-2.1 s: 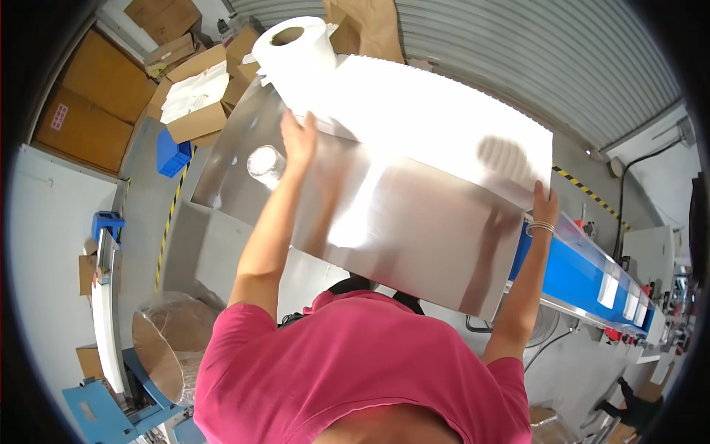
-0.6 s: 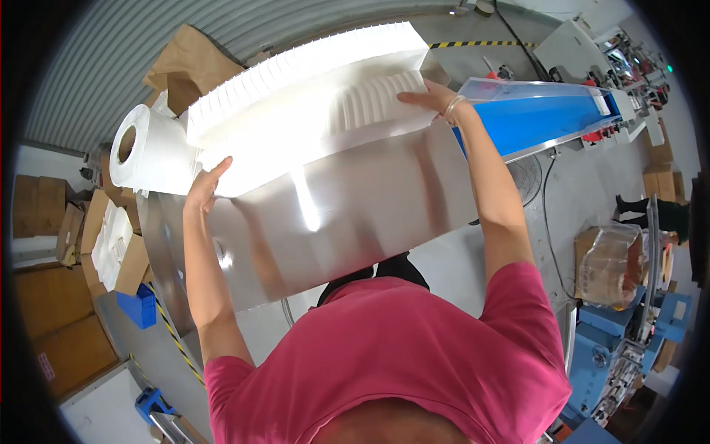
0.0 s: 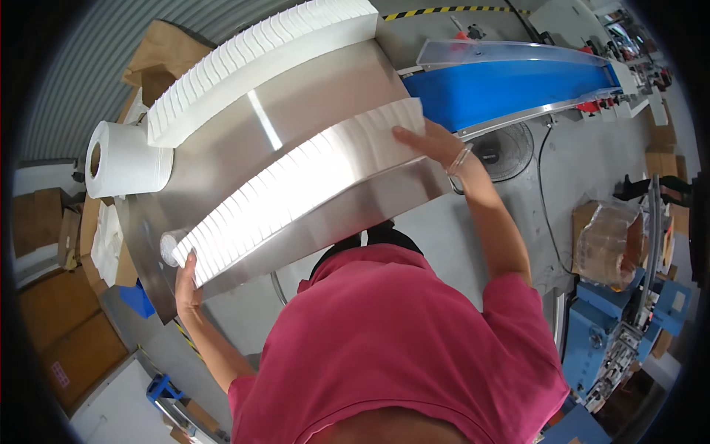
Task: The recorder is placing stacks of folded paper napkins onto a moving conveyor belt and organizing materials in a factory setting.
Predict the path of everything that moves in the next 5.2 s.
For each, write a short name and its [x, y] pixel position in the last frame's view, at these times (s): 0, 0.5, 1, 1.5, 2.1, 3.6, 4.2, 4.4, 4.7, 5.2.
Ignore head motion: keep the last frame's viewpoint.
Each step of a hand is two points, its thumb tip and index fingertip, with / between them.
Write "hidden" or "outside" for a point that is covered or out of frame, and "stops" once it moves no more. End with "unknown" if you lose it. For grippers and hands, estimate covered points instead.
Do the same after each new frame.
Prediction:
long row of folded white napkins: [302, 180] [306, 179] [306, 178] [307, 178] [306, 183] [309, 179] [300, 181] [315, 172] [313, 171] [308, 172]
small white napkin stack: hidden hidden [431, 120] [475, 81] [475, 81] [475, 81] hidden hidden hidden hidden
small white napkin stack: hidden hidden hidden hidden hidden [449, 86] [533, 70] stops
small white napkin stack: hidden hidden hidden hidden hidden hidden [420, 124] [444, 81] stops
left hand: [188, 254]/[195, 247] [186, 250]/[187, 244] [182, 255]/[187, 247] [185, 254]/[188, 245] [179, 253]/[189, 242] [184, 247]/[192, 236] [186, 247]/[192, 235] [189, 243]/[196, 231] stops
right hand: [395, 133]/[398, 123] [407, 120]/[405, 123] [423, 132]/[427, 126] [407, 113]/[405, 119] [431, 103]/[419, 114] [441, 97]/[427, 108] [420, 124]/[420, 120] [424, 102]/[414, 113] [405, 106]/[397, 117] [436, 98]/[428, 103]

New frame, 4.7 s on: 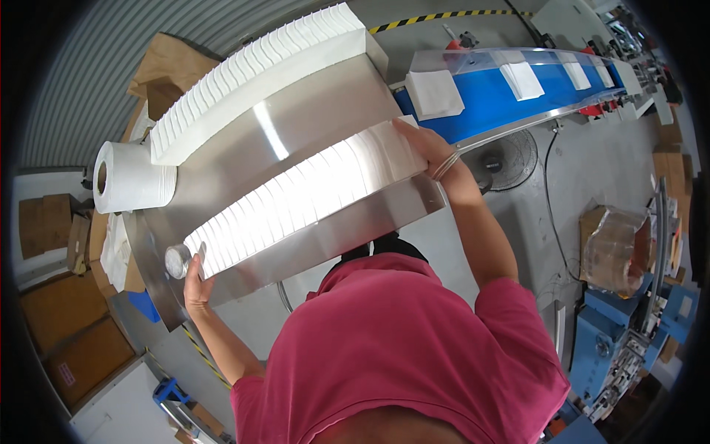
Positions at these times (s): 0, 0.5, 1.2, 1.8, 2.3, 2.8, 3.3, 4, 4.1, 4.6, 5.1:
long row of folded white napkins: [308, 189] [307, 188] [304, 190] [302, 189] [313, 182] [318, 180] [316, 178] [319, 176] [311, 179] [313, 178] [318, 175]
small white napkin stack: hidden [433, 107] [592, 69] [592, 69] [592, 69] [592, 69] [592, 69] hidden hidden hidden hidden
small white napkin stack: hidden hidden [424, 123] [553, 73] [553, 73] [553, 73] [553, 73] [553, 73] [553, 73] hidden hidden
small white napkin stack: hidden hidden hidden [407, 137] [581, 73] [581, 73] [581, 73] [581, 73] [581, 73] [581, 73] hidden
small white napkin stack: hidden hidden hidden hidden hidden [430, 105] [543, 77] stops
small white napkin stack: hidden hidden hidden hidden hidden hidden [414, 131] [479, 89] stops
small white napkin stack: hidden hidden hidden hidden hidden hidden hidden hidden [405, 134] [587, 67] [587, 67]
left hand: [193, 255]/[200, 245] [194, 254]/[203, 243] [194, 251]/[205, 241] [197, 247]/[207, 236] [208, 241]/[218, 231] [213, 238]/[223, 227] [216, 235]/[225, 225] [219, 231]/[229, 221] [218, 233]/[228, 222] [223, 227]/[232, 217] [238, 221]/[241, 212]
right hand: [396, 122]/[390, 133] [428, 112]/[421, 117] [436, 112]/[426, 120] [398, 130]/[400, 131] [392, 125]/[388, 138] [437, 107]/[430, 110] [401, 128]/[406, 127] [393, 126]/[393, 132] [399, 140]/[405, 133] [384, 128]/[386, 134] [426, 109]/[412, 123]

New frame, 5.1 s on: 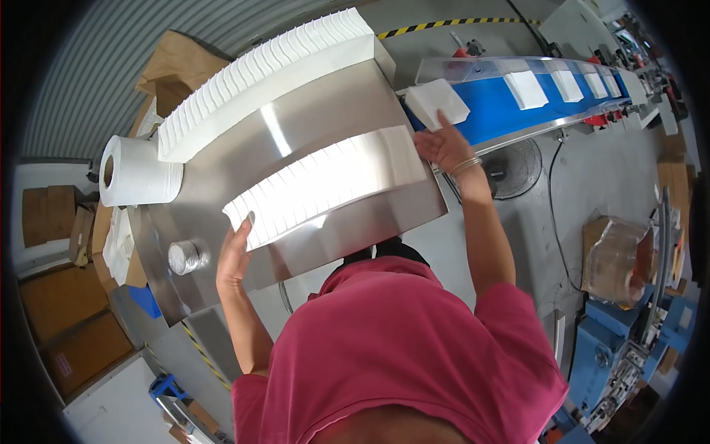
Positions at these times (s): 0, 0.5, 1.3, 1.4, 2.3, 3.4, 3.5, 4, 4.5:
long row of folded white napkins: [326, 178] [323, 178] [329, 176] [334, 173] [343, 169] stops
small white napkin stack: [436, 104] [558, 85] [558, 85] [558, 85] [558, 85] [558, 85] hidden hidden hidden
small white napkin stack: hidden [414, 138] [504, 92] [504, 92] [504, 92] [504, 92] [504, 92] hidden hidden
small white napkin stack: hidden hidden [418, 142] [429, 120] [574, 84] [574, 84] [574, 84] [574, 84] hidden
small white napkin stack: hidden hidden hidden hidden [439, 99] [536, 87] stops
small white napkin stack: hidden hidden hidden hidden hidden hidden [407, 134] [433, 101] [433, 101]
left hand: [245, 220]/[248, 212] [251, 216]/[253, 209] [259, 209]/[260, 203] [260, 210]/[262, 202] [267, 205]/[267, 197] [280, 196]/[281, 188] [279, 199]/[274, 193] [288, 195]/[281, 188] [291, 193]/[284, 187]
right hand: [435, 115]/[420, 129] [414, 127]/[412, 131] [421, 149]/[421, 142] [445, 113]/[435, 118] [429, 113]/[416, 124] [390, 122]/[386, 138] [399, 122]/[393, 135] [388, 127]/[388, 137] [437, 112]/[428, 117]

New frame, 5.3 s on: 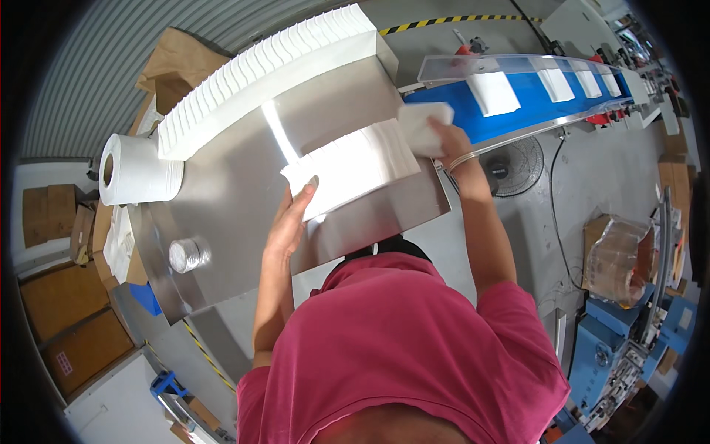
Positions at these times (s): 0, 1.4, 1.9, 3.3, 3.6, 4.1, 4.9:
long row of folded white napkins: [353, 165] [369, 159] [379, 158] [379, 171] [396, 166] [391, 167] [388, 166]
small white napkin stack: [425, 128] [570, 84] [570, 84] hidden hidden hidden hidden
small white napkin stack: hidden hidden hidden [423, 145] [565, 92] stops
small white napkin stack: hidden hidden hidden hidden hidden [413, 141] [615, 86]
left hand: [308, 187]/[299, 181] [335, 176]/[308, 179] [337, 175]/[313, 177] [363, 177]/[342, 173] [367, 174]/[346, 170] [372, 172]/[351, 172] [386, 166]/[355, 168]
right hand: [430, 122]/[426, 122] [392, 124]/[391, 133] [422, 116]/[410, 130] [418, 146]/[427, 139] [419, 148]/[415, 143] [407, 140]/[418, 139] [399, 136]/[393, 144]

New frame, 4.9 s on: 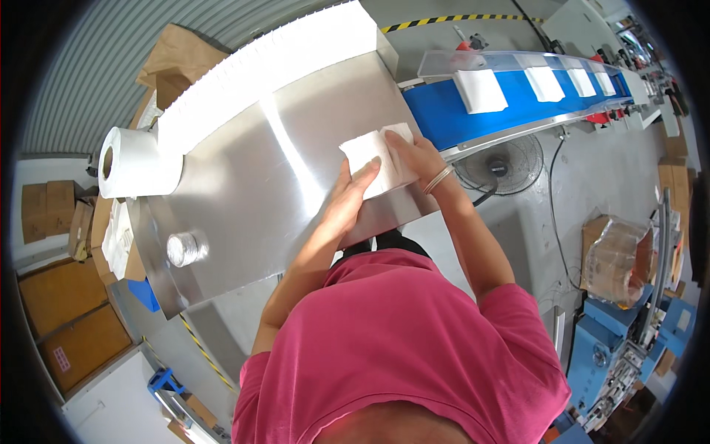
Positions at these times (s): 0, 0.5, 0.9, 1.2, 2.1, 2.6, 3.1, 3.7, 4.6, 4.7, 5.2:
long row of folded white napkins: [369, 162] [371, 161] [366, 160] [393, 162] [473, 107] [535, 90] [537, 34] stops
long row of folded white napkins: [260, 69] [260, 69] [260, 69] [260, 69] [260, 69] [260, 69] [262, 78] [258, 78] [265, 75] [259, 77] [268, 91]
small white napkin stack: [401, 147] [623, 77] [623, 77] [623, 77] [623, 77] [623, 77] hidden hidden hidden hidden hidden
small white napkin stack: hidden hidden [393, 152] [425, 130] [561, 75] [561, 75] [561, 75] [561, 75] hidden hidden hidden
left hand: [375, 163]/[347, 165] [376, 163]/[360, 156] [380, 159]/[354, 158] [373, 175]/[363, 153] [416, 151]/[423, 117] [370, 185]/[360, 152] [183, 155]/[171, 159] [176, 144]/[178, 149] [182, 122]/[178, 133] [180, 124]/[174, 136] [195, 128]/[184, 128]
right hand: [390, 132]/[384, 140] [381, 138]/[375, 143] [384, 138]/[389, 139] [428, 131]/[424, 128] [439, 122]/[432, 117] [485, 100]/[502, 87] [372, 20]/[397, 21] [363, 19]/[383, 19] [346, 29]/[377, 22] [339, 26]/[373, 21] [323, 50]/[345, 44]

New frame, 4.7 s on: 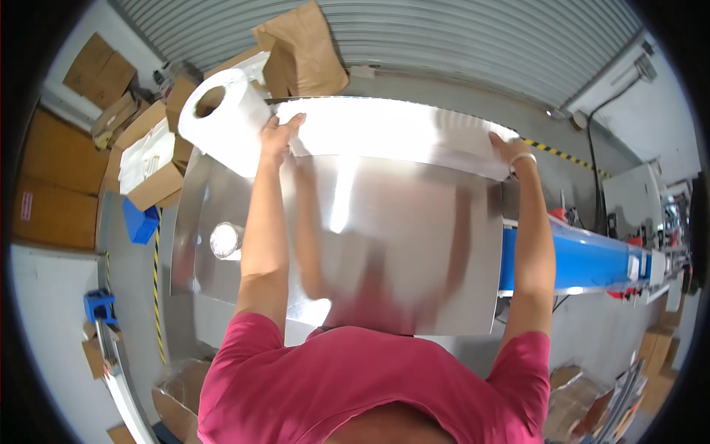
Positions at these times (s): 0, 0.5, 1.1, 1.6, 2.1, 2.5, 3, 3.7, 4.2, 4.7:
long row of folded white napkins: [397, 129] [404, 151] [377, 255] [370, 254] [364, 254] [376, 254] [395, 271] [393, 272] [390, 270] [368, 259]
left hand: [302, 117]/[280, 120] [318, 136]/[299, 123] [251, 218]/[261, 222] [250, 216]/[246, 210] [238, 210]/[253, 216] [268, 222]/[263, 220] [276, 258]/[266, 241] [242, 251]/[244, 241] [232, 247]/[240, 241] [238, 246]/[246, 240]
right hand: [489, 134]/[510, 144] [475, 154]/[486, 155] [521, 250]/[516, 245] [526, 249]/[520, 247] [526, 248]/[519, 246] [514, 253]/[514, 251] [474, 281]/[478, 258] [495, 265]/[490, 263] [501, 262]/[491, 259] [502, 267]/[502, 262]

